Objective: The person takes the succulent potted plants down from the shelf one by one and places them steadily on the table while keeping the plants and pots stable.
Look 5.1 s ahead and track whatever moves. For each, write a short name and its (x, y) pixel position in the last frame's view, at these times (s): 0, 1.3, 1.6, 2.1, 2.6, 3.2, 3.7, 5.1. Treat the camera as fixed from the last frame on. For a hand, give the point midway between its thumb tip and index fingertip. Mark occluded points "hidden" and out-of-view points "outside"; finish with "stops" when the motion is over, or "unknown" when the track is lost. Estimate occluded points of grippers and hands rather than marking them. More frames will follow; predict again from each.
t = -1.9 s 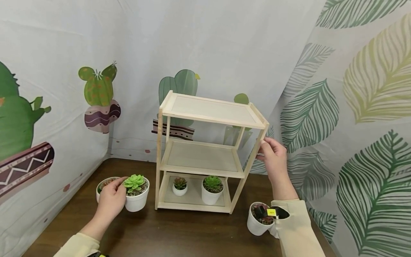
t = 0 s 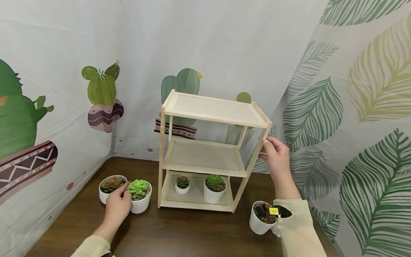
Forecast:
left hand: (124, 185) (122, 182) (126, 173) (143, 150) (158, 128) (160, 118) stops
right hand: (257, 138) (257, 138) (257, 138) (253, 151) (240, 173) (220, 179) stops

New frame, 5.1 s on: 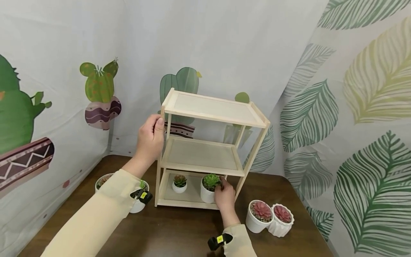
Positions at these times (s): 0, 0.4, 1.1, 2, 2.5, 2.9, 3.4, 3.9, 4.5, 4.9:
green succulent in white pot: (210, 188) (210, 189) (211, 189) (208, 189) (208, 189) (208, 194) (219, 204) (237, 223) (251, 233) (258, 236)
right hand: (215, 179) (215, 179) (215, 180) (214, 180) (213, 179) (213, 183) (224, 192) (242, 210) (256, 221) (262, 225)

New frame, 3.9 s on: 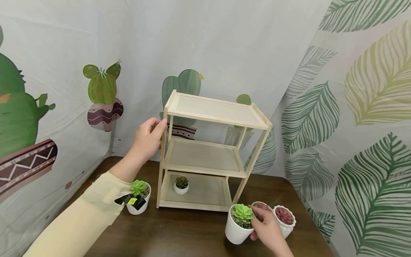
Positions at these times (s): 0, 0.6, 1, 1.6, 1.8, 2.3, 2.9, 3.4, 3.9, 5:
green succulent in white pot: (240, 224) (254, 235) (260, 238) (268, 241) (270, 243) stops
right hand: (244, 211) (258, 222) (264, 227) (271, 231) (273, 233) (275, 233) (277, 233) (280, 234) (282, 235) (279, 189)

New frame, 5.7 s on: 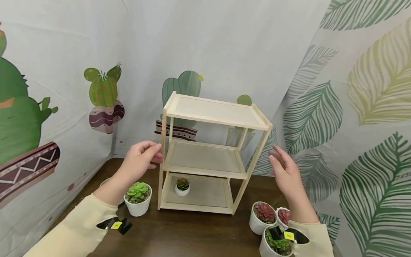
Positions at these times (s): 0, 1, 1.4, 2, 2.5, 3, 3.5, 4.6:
left hand: (158, 146) (173, 175) (174, 180) (175, 180) (172, 180) (173, 179) (173, 179) (178, 183)
right hand: (266, 150) (257, 144) stops

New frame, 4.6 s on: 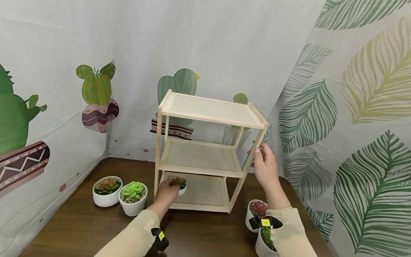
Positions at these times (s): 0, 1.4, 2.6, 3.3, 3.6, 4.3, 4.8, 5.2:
small reddish succulent in tiny white pot: (180, 186) (184, 185) (184, 185) (185, 185) (182, 189) (160, 198) (134, 203) (115, 205)
left hand: (174, 183) (175, 182) (177, 180) (176, 182) (173, 185) (151, 191) (126, 197) (108, 201)

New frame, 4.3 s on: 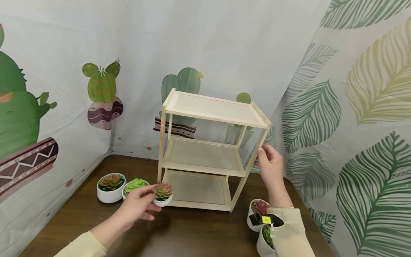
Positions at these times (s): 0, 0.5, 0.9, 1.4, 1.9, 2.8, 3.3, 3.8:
small reddish succulent in tiny white pot: (162, 195) (138, 199) (119, 201) (110, 203) (110, 206) stops
left hand: (154, 189) (130, 194) (112, 197) (104, 200) (102, 202) (101, 204) stops

